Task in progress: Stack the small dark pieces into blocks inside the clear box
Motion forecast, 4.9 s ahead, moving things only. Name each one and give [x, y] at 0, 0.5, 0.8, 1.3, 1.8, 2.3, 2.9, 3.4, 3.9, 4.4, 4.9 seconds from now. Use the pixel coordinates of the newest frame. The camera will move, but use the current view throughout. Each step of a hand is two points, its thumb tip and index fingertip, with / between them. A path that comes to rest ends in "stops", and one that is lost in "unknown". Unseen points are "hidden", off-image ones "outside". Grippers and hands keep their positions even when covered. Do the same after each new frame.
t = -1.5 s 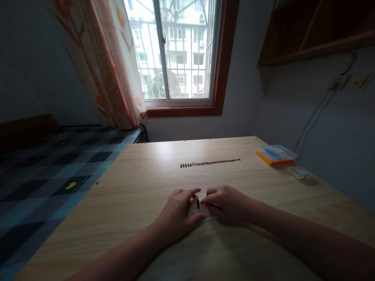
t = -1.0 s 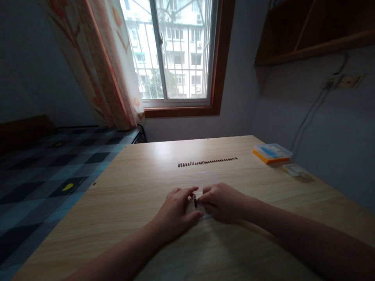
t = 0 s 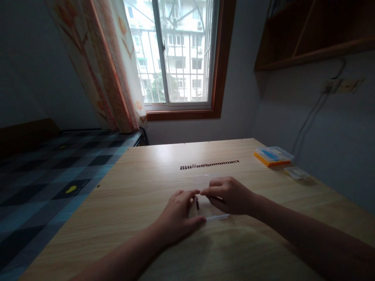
small dark brown piece: [181, 168] [181, 168] [181, 168] [180, 168] [205, 174] [206, 210] [203, 207] [200, 203] stops
right hand: [210, 197]/[202, 199] [185, 164]/[182, 163] [181, 168]/[180, 166] [181, 170]/[178, 170] [207, 177]/[206, 179] [210, 212]/[209, 217] [209, 209]/[214, 214] [206, 206]/[209, 212] [206, 207]/[212, 213] [207, 206]/[212, 212] [208, 204]/[210, 209]

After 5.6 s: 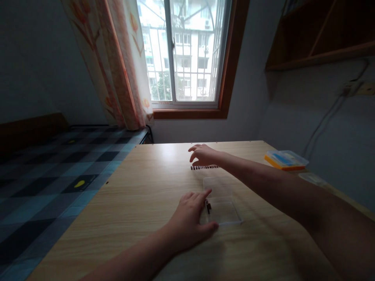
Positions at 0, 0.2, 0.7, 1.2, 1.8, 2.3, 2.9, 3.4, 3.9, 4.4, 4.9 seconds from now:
small dark brown piece: [192, 169] [191, 168] [197, 161] [223, 212] [219, 210] [215, 206] [214, 205] stops
right hand: [193, 166]/[190, 163] [192, 169]/[191, 166] [199, 164]/[197, 164] [228, 212]/[225, 217] [226, 212]/[229, 218] [221, 207]/[222, 212] [220, 208]/[220, 213] [220, 208]/[220, 212] [221, 209]/[220, 213] [223, 198]/[220, 199] [202, 163]/[198, 163]

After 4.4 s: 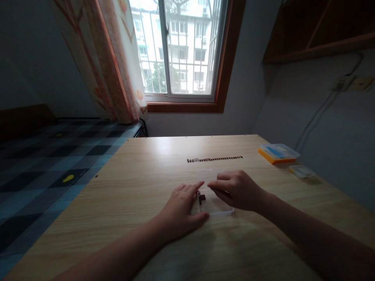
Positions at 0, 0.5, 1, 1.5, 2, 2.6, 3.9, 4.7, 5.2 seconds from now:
small dark brown piece: [188, 161] [188, 161] [187, 161] [186, 161] [211, 170] [213, 199] [208, 197] stops
right hand: [215, 190]/[211, 191] [196, 156]/[192, 156] [188, 161]/[187, 160] [187, 164]/[185, 162] [213, 172]/[209, 172] [220, 198]/[215, 200] [213, 201]/[212, 205] [215, 200]/[216, 205] [215, 200]/[217, 206]

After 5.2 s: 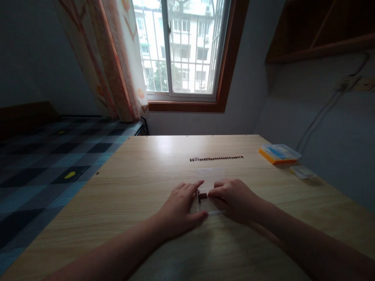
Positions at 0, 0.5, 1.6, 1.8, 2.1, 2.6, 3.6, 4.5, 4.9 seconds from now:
small dark brown piece: [190, 160] [190, 160] [193, 148] [217, 168] [212, 200] [210, 206] [203, 202] stops
right hand: [214, 199]/[216, 205] [216, 156]/[213, 157] [193, 150]/[193, 150] [217, 169]/[215, 169] [215, 203]/[213, 206] [218, 204]/[212, 208] [214, 201]/[204, 205] [214, 205]/[207, 210] [214, 206]/[207, 211]

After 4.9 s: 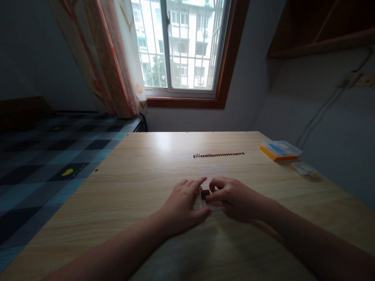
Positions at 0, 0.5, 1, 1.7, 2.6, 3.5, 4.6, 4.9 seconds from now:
right hand: [217, 202]/[209, 207] [217, 202]/[208, 208] [215, 204]/[208, 210] [214, 204]/[209, 209] [217, 200]/[208, 206] [214, 203]/[211, 209] [218, 196]/[208, 202] [218, 192]/[209, 198]

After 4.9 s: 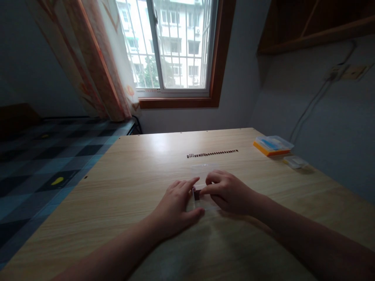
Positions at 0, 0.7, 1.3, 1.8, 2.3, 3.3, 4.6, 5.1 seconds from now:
clear plastic hinged box: [207, 189] [207, 189] [208, 193] [202, 196] [203, 196] [203, 200] stops
small dark brown piece: [188, 157] [188, 157] [188, 157] [187, 157] [212, 142] [207, 206] [195, 209] [195, 209]
left hand: [200, 210]/[201, 179] [198, 211]/[201, 181] [199, 217]/[201, 188] [191, 220]/[195, 191] [193, 223]/[195, 194] [194, 226]/[197, 196] stops
right hand: [211, 192]/[202, 199] [224, 151]/[217, 146] [187, 157]/[185, 154] [187, 157]/[186, 157] [213, 143]/[212, 141] [211, 208]/[208, 210] [209, 215]/[208, 219] [208, 214]/[208, 218]

